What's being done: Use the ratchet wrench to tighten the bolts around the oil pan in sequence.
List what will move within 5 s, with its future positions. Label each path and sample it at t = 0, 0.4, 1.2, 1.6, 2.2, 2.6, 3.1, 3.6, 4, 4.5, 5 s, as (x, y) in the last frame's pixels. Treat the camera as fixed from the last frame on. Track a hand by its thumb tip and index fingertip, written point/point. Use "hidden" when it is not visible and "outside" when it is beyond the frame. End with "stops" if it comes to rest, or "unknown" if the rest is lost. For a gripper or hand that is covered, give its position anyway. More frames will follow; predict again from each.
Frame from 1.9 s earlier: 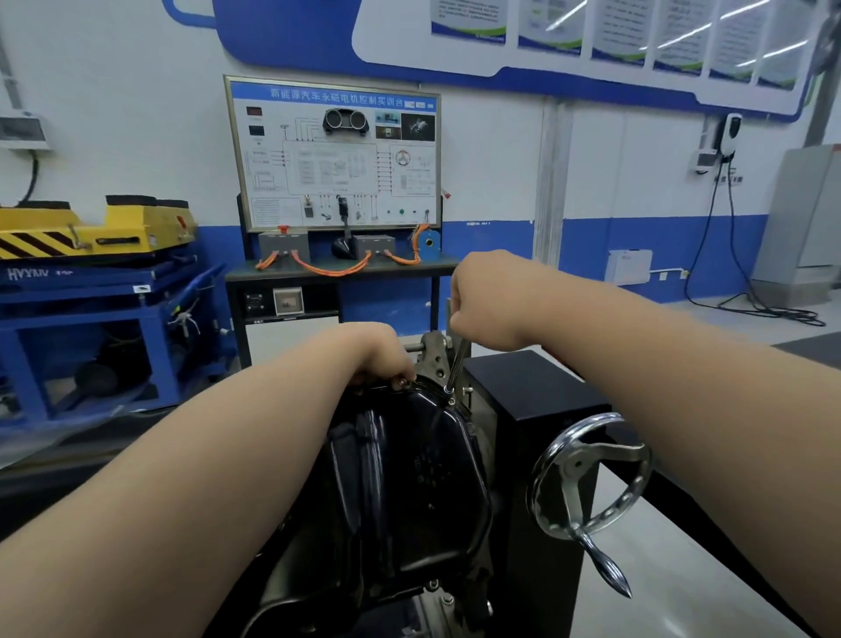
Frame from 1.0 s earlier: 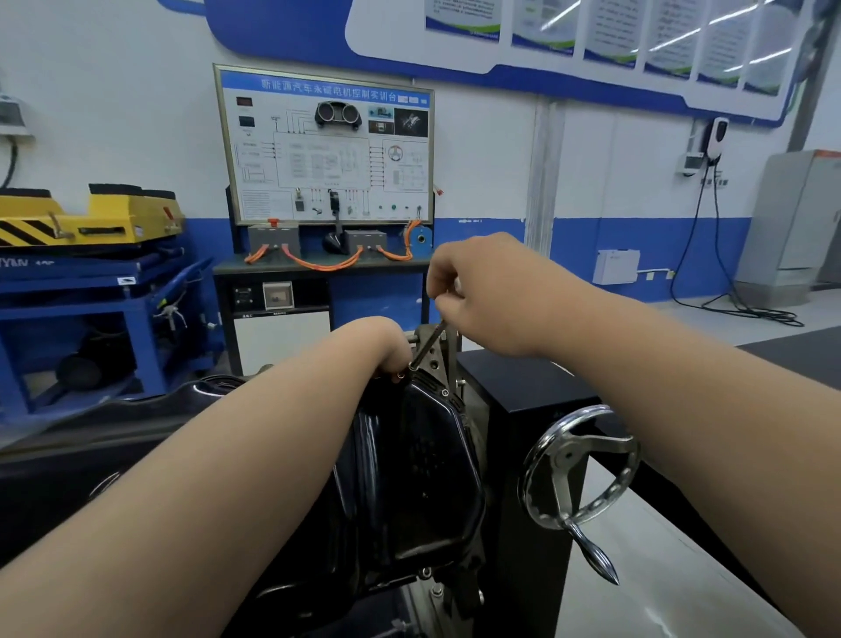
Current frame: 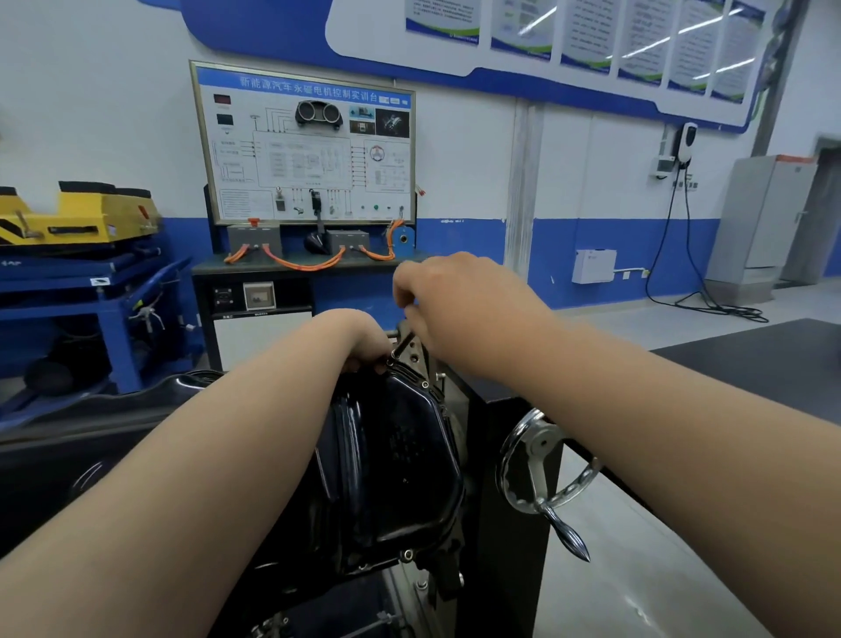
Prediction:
red-handled ratchet wrench with extension: (403, 341) (402, 329) (414, 289) (404, 287) (440, 282) (443, 257) (487, 269) (456, 242) (407, 295) (453, 290) (449, 272)
left hand: (382, 362)/(374, 373) (413, 348)/(406, 338) (406, 336)/(396, 341) (411, 319)/(397, 339) (396, 342)/(387, 351) (380, 361)/(389, 343) (370, 360)/(373, 352) (387, 358)/(382, 350) (398, 353)/(386, 353) (393, 359)/(373, 357) (394, 348)/(387, 350)
right hand: (412, 298)/(398, 293) (412, 274)/(404, 272) (415, 281)/(418, 281) (401, 287)/(434, 285) (381, 328)/(392, 308) (386, 294)/(424, 272) (384, 311)/(404, 304) (378, 319)/(417, 311) (386, 247)/(405, 251) (420, 262)/(413, 264) (415, 238)/(398, 248)

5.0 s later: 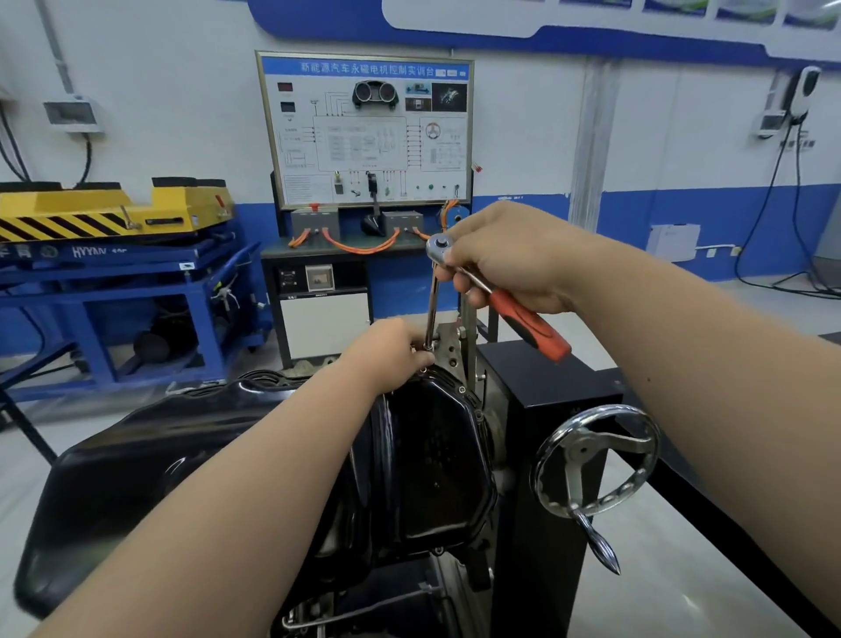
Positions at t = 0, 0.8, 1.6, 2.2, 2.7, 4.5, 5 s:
red-handled ratchet wrench with extension: (484, 287) (463, 315) (452, 322) (467, 380) (464, 382) (480, 334) (437, 383)
left hand: (432, 354)/(424, 357) (422, 356)/(416, 349) (425, 364)/(416, 355) (448, 343)/(427, 342) (443, 347)/(446, 356) (434, 327)/(432, 336) (415, 282)/(399, 337)
right hand: (445, 261)/(429, 272) (438, 291)/(404, 300) (447, 335)/(445, 312) (421, 302)/(465, 316) (429, 319)/(477, 325) (445, 278)/(435, 299) unknown

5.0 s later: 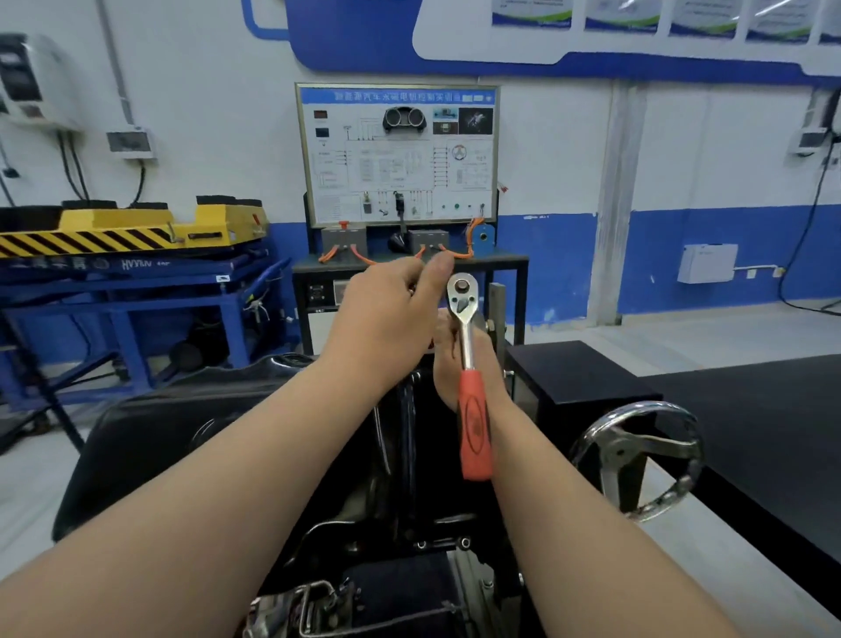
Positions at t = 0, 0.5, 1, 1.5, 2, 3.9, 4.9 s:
red-handled ratchet wrench with extension: (468, 353) (443, 307) (422, 270) (411, 387) (466, 353) (464, 305) (483, 313)
left hand: (447, 248)/(429, 307) (461, 306)/(441, 311) (437, 289)/(418, 286) (496, 304)/(459, 299) (462, 299)/(446, 298) (425, 257)/(427, 269) (452, 287)/(441, 289)

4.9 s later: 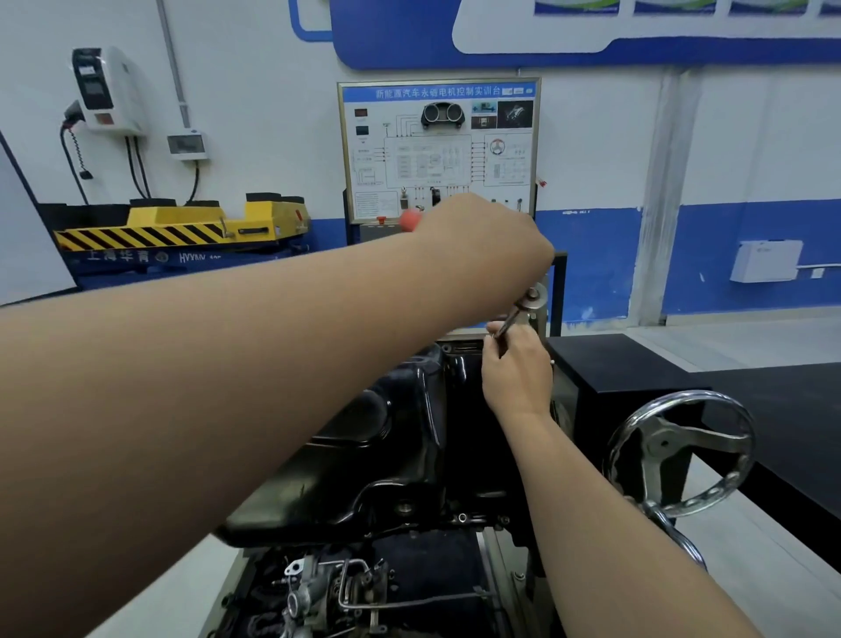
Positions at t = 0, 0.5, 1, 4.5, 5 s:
red-handled ratchet wrench with extension: (528, 296) (527, 296) (529, 306) (518, 281) (525, 310)

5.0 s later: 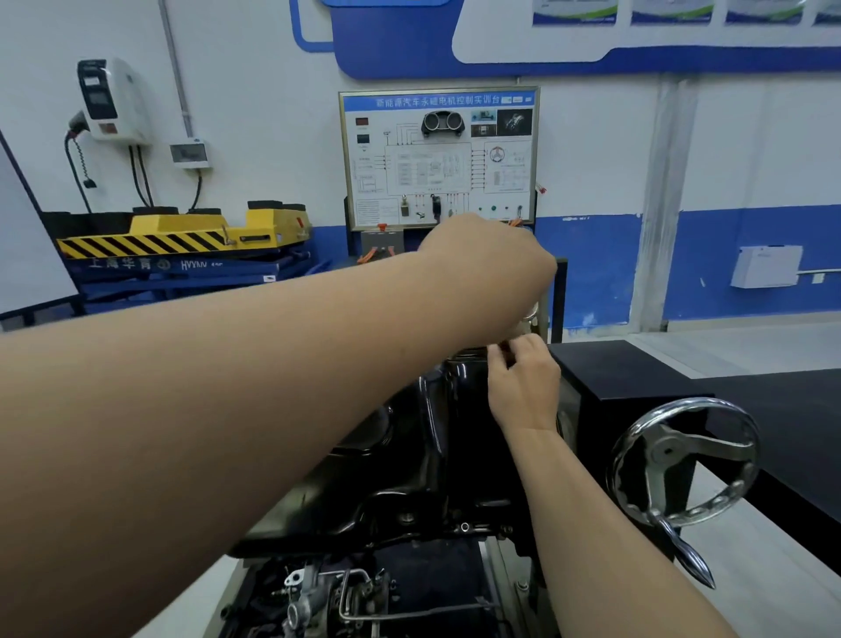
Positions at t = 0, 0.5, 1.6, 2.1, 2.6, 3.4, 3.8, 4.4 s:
red-handled ratchet wrench with extension: (527, 317) (503, 374) hidden hidden (545, 286) (520, 281) (550, 330) (518, 274)
right hand: (494, 337)/(493, 344) (493, 348)/(480, 356) unknown

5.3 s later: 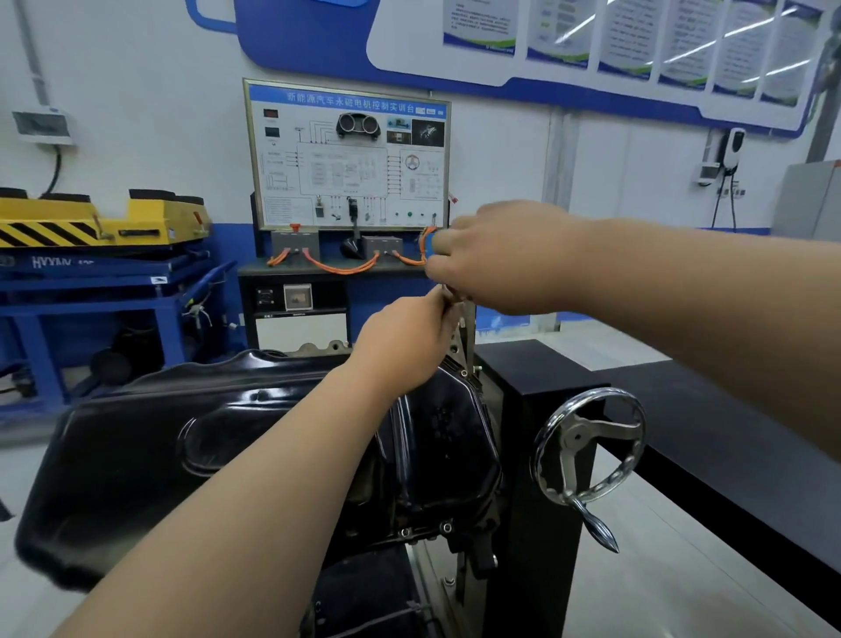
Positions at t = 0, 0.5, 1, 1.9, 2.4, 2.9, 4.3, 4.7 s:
red-handled ratchet wrench with extension: (449, 292) (457, 292) (461, 279) (453, 292) (467, 301) (493, 213) (420, 283) (430, 265)
handful of small silver bolts: hidden hidden hidden hidden (419, 312) (362, 312) (364, 290) (380, 313)
left hand: (455, 299)/(444, 312) (460, 302)/(446, 321) (459, 302)/(452, 311) (459, 302)/(452, 328) (471, 315)/(443, 316) (369, 305)/(374, 299) (400, 295)/(388, 301) (390, 327)/(392, 324)
right hand: (463, 277)/(455, 270) (465, 276)/(460, 279) (471, 270)/(460, 271) (457, 286)/(476, 286) (456, 315)/(454, 289) (419, 255)/(423, 256) (379, 268)/(393, 270) (415, 273)/(445, 264)

